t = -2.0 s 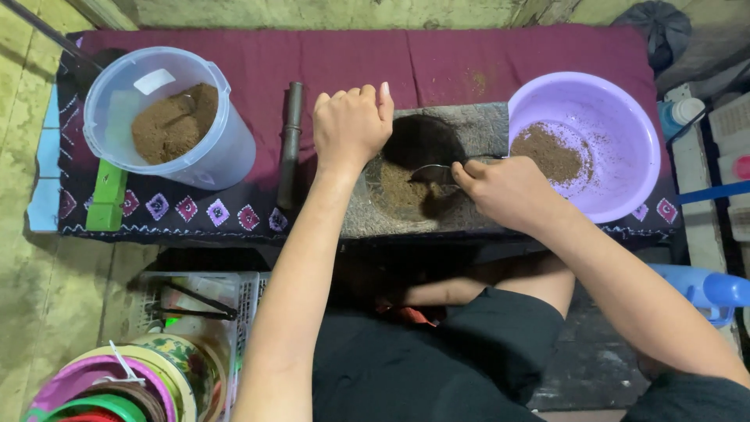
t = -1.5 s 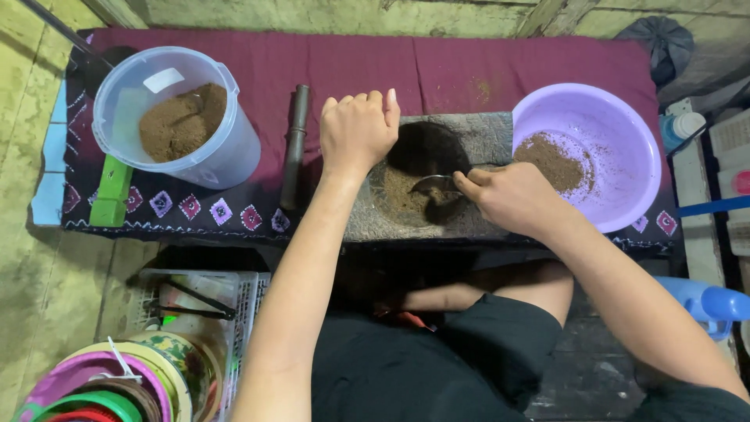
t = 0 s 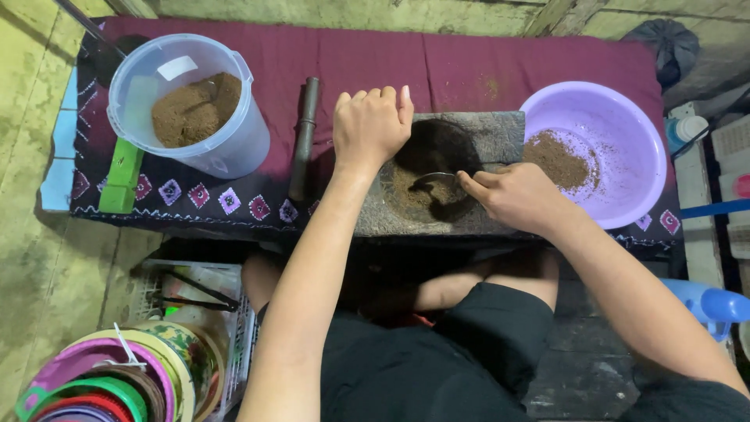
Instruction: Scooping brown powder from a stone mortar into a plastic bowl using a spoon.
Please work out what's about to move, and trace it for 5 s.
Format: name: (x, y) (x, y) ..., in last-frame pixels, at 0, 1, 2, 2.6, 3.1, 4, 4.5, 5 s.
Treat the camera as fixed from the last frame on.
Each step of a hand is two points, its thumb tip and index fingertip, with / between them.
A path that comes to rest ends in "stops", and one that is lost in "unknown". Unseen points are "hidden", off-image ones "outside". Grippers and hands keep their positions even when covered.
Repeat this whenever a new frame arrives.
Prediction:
metal spoon: (450, 176) (459, 181) (436, 206) (561, 141) (641, 132) (430, 170) (430, 179) (446, 192)
right hand: (483, 192)/(463, 175) (491, 188)/(471, 177) (452, 201)/(447, 199) (584, 143)/(579, 142) (663, 148)/(653, 147) (451, 176)/(444, 176) (452, 181)/(441, 180) (459, 194)/(448, 195)

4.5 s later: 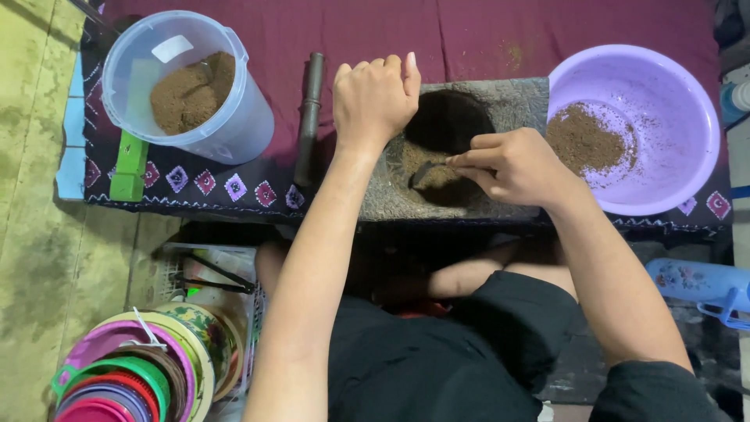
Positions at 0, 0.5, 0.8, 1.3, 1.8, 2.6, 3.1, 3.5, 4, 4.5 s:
metal spoon: (438, 165) (455, 179) (455, 188) (472, 179) (450, 135) (455, 129) (460, 149) (459, 136) (472, 142) (475, 144)
left hand: (409, 59)/(393, 88) (410, 61)/(393, 90) (409, 61)/(394, 88) (409, 58)/(393, 91) (409, 56)/(393, 85) (408, 52)/(391, 82) (409, 52)/(394, 78) (435, 63)/(398, 68) (432, 62)/(391, 91) (432, 61)/(392, 90)
right hand: (462, 167)/(451, 165) (470, 182)/(457, 183) (462, 187)/(462, 187) (486, 176)/(489, 170) (477, 142)/(460, 129) (447, 121)/(436, 120) (446, 128)/(436, 125) (466, 120)/(443, 115) (474, 128)/(457, 123) (480, 134)/(460, 127)

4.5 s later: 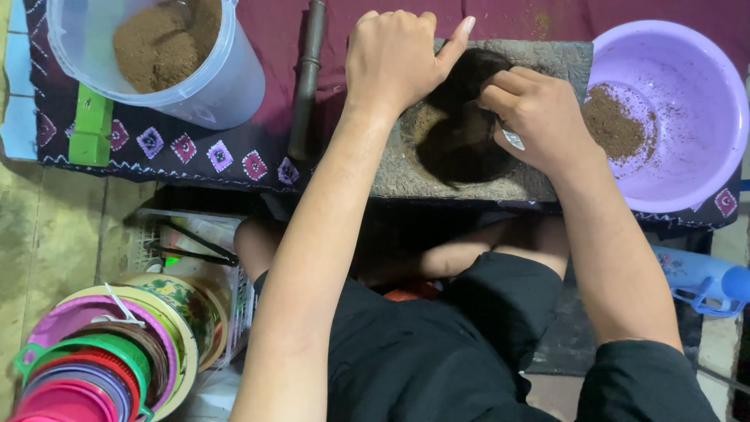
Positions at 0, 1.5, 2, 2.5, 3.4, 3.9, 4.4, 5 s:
metal spoon: (503, 128) (484, 121) (486, 122) (495, 143) (470, 140) (473, 159) (488, 125) (488, 136)
right hand: (508, 116)/(488, 106) (474, 105)/(487, 121) (486, 110)/(479, 120) (492, 131)/(486, 142) (469, 127)/(480, 130) (466, 156)/(464, 158) (479, 132)/(461, 116) (489, 138)/(469, 130)

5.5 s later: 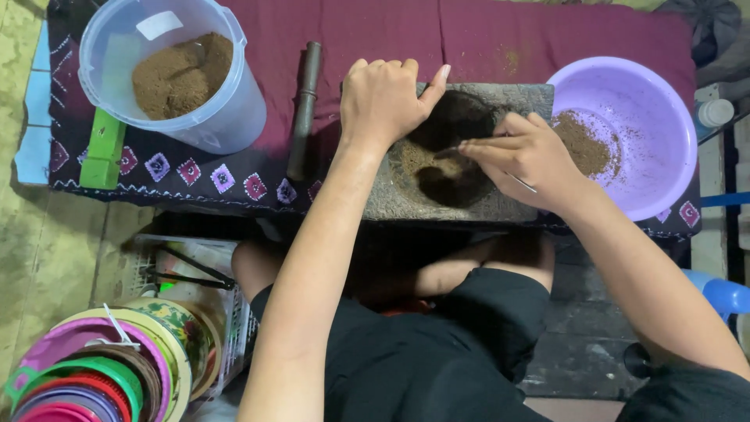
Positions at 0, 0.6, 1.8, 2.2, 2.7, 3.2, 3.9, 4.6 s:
metal spoon: (471, 154) (460, 138) (460, 160) (477, 167) (462, 167) (471, 179) (479, 176) (489, 158)
right hand: (472, 150)/(461, 149) (461, 133)/(443, 130) (464, 154)/(441, 153) (478, 164)/(462, 164) (459, 160)/(456, 172) (466, 178)/(459, 171) (489, 184)/(486, 175) (492, 159)/(489, 155)

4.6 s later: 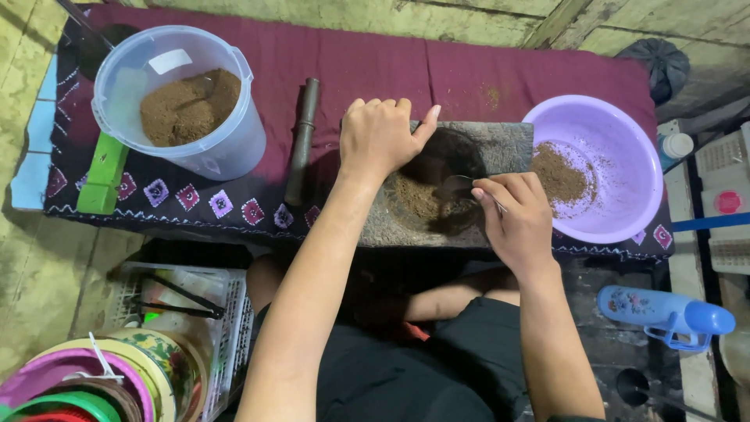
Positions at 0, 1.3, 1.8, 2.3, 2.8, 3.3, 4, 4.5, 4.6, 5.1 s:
metal spoon: (476, 186) (469, 187) (467, 191) (452, 197) (456, 195) (435, 178) (463, 193) (460, 192) (447, 185) (469, 183)
right hand: (479, 187)/(476, 184) (478, 173)/(473, 181) (474, 173)/(472, 183) (461, 184)/(454, 190) (465, 184)/(459, 186) (452, 191)/(442, 182) (478, 207)/(467, 199) (477, 204)/(467, 197) (466, 198)/(458, 192) (479, 194)/(479, 191)

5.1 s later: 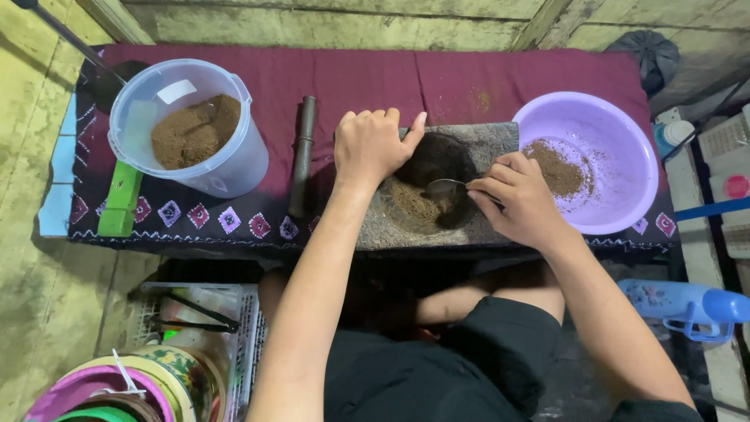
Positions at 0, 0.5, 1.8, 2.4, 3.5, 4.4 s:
metal spoon: (461, 183) (461, 182) (440, 209) (478, 176) (499, 154) (413, 159)
left hand: (424, 124)/(389, 130) (423, 126)/(390, 133) (425, 123)/(390, 131) (425, 120)/(391, 133) (421, 116)/(391, 130) (418, 106)/(383, 127)
right hand: (471, 193)/(471, 190) (492, 197)/(479, 183) (462, 202)/(471, 206) (508, 182)/(497, 176) (537, 171)/(524, 157) (431, 167)/(429, 167)

